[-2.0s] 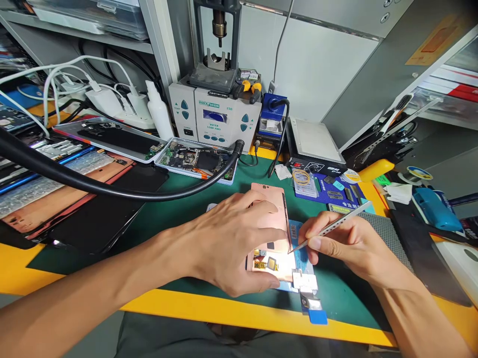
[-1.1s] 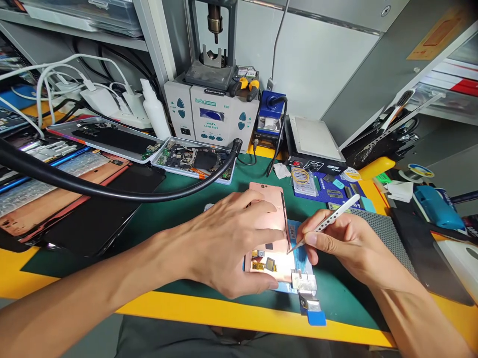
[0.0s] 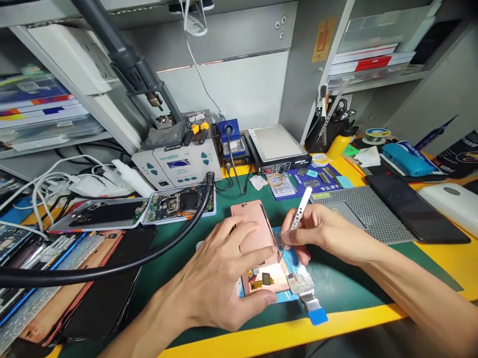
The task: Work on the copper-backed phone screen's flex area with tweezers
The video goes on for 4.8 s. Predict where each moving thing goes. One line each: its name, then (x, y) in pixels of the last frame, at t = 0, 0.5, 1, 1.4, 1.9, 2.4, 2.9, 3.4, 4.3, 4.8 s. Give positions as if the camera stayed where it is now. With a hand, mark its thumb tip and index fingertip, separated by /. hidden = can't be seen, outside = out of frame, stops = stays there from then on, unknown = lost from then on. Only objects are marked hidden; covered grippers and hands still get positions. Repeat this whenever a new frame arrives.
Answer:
perforated metal tweezers: (296, 222) (296, 222) (300, 221) (298, 223) (298, 222) (298, 223) (320, 242) (387, 276) (334, 277) (327, 276)
right hand: (282, 243)/(288, 247) (282, 242)/(289, 249) (285, 247)/(289, 248) (282, 243)/(289, 247) (280, 245)/(286, 246) (281, 244)/(287, 247) (293, 252)/(301, 268) (359, 263)/(329, 253) (332, 272)/(341, 286) (318, 272)/(324, 282)

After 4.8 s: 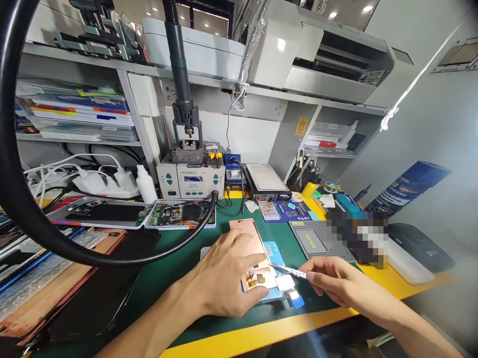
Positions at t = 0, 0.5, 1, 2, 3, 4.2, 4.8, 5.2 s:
copper-backed phone screen: (252, 255) (251, 253) (251, 254) (251, 254) (250, 253) (253, 252) (253, 247) (252, 243)
perforated metal tweezers: (304, 275) (302, 275) (301, 278) (300, 278) (298, 266) (294, 216) (284, 233) (283, 238)
left hand: (264, 292)/(268, 267) (265, 292)/(266, 267) (264, 292)/(267, 265) (265, 294)/(267, 267) (265, 293)/(267, 262) (265, 278)/(266, 261) (257, 253)/(256, 266) (256, 249)/(259, 254)
right hand: (298, 269)/(301, 283) (296, 268)/(308, 290) (293, 272)/(300, 296) (299, 285)/(293, 294) (291, 264)/(307, 286) (292, 205)/(287, 215) (283, 220)/(279, 234) (284, 228)/(277, 243)

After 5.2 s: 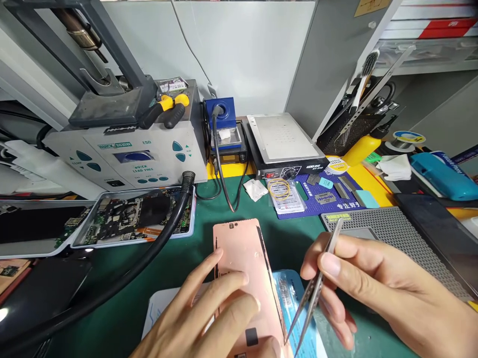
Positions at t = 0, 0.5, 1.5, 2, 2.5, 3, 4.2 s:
copper-backed phone screen: (246, 292) (246, 293) (247, 298) (246, 302) (246, 304) stops
perforated metal tweezers: (317, 283) (317, 284) (306, 276) (305, 278) (313, 277) (318, 272) (314, 281)
left hand: (252, 315)/(260, 326) (237, 306)/(256, 336) (243, 321)/(261, 317) (250, 346)/(265, 345) outside/(257, 357) (242, 354)/(225, 355) (237, 354)/outside
right hand: (321, 262)/(302, 285) (327, 265)/(307, 286) (309, 255)/(313, 290) (305, 265)/(303, 288) (303, 296)/(295, 283) (316, 285)/(306, 281) (315, 293)/(302, 285)

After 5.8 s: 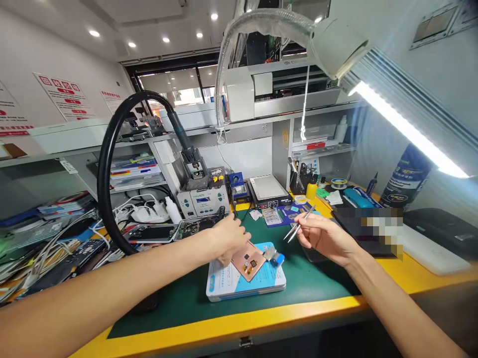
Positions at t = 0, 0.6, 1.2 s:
copper-backed phone screen: (241, 255) (232, 259) (231, 276)
perforated metal tweezers: (300, 224) (312, 256) (301, 293)
left hand: (244, 255)/(242, 243) (226, 276)/(230, 248) (240, 250)/(246, 255)
right hand: (296, 218)/(294, 222) (304, 254)/(301, 254) (289, 292)/(282, 281)

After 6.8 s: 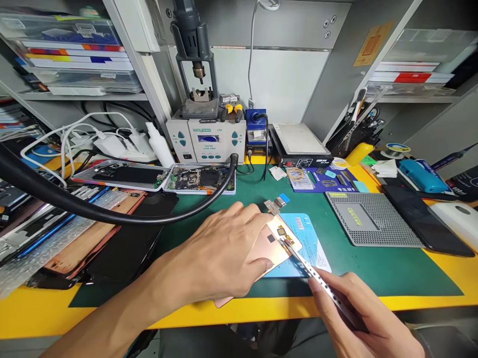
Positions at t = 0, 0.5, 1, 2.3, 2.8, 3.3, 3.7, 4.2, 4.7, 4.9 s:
perforated metal tweezers: hidden (321, 281) (321, 278) (319, 276) (318, 273) (314, 273) (323, 275) (325, 277) (318, 283) (318, 283)
left hand: (269, 257)/(276, 231) (269, 256)/(279, 227) (265, 257)/(281, 223) (268, 256)/(280, 224) (269, 255)/(278, 230) (266, 258)/(281, 227) (266, 261)/(282, 226) (269, 261)/(283, 225) (266, 261)/(282, 228) (266, 260)/(280, 230)

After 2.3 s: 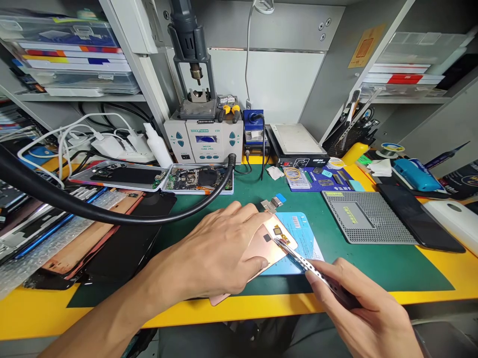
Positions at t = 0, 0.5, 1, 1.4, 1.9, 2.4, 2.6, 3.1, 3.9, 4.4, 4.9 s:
perforated metal tweezers: (314, 272) (314, 269) (310, 270) (318, 272) (320, 273) (314, 279) (314, 280) (321, 277) (316, 250) stops
left hand: (265, 253)/(277, 222) (265, 253)/(275, 228) (264, 256)/(278, 226) (263, 259)/(278, 225) (266, 258)/(280, 224) (263, 259)/(278, 227) (263, 258)/(277, 228) (264, 254)/(274, 230) (261, 258)/(278, 225) (261, 257)/(270, 231) (261, 257)/(269, 233)
right hand: (310, 279)/(306, 277) (310, 276)/(303, 272) (307, 276)/(299, 270) (313, 278)/(309, 276) (313, 279)/(310, 276) (311, 287)/(309, 281) (310, 284)/(306, 279) (318, 288)/(307, 265) (322, 258)/(311, 252) (316, 257)/(312, 258) (312, 253)/(312, 262)

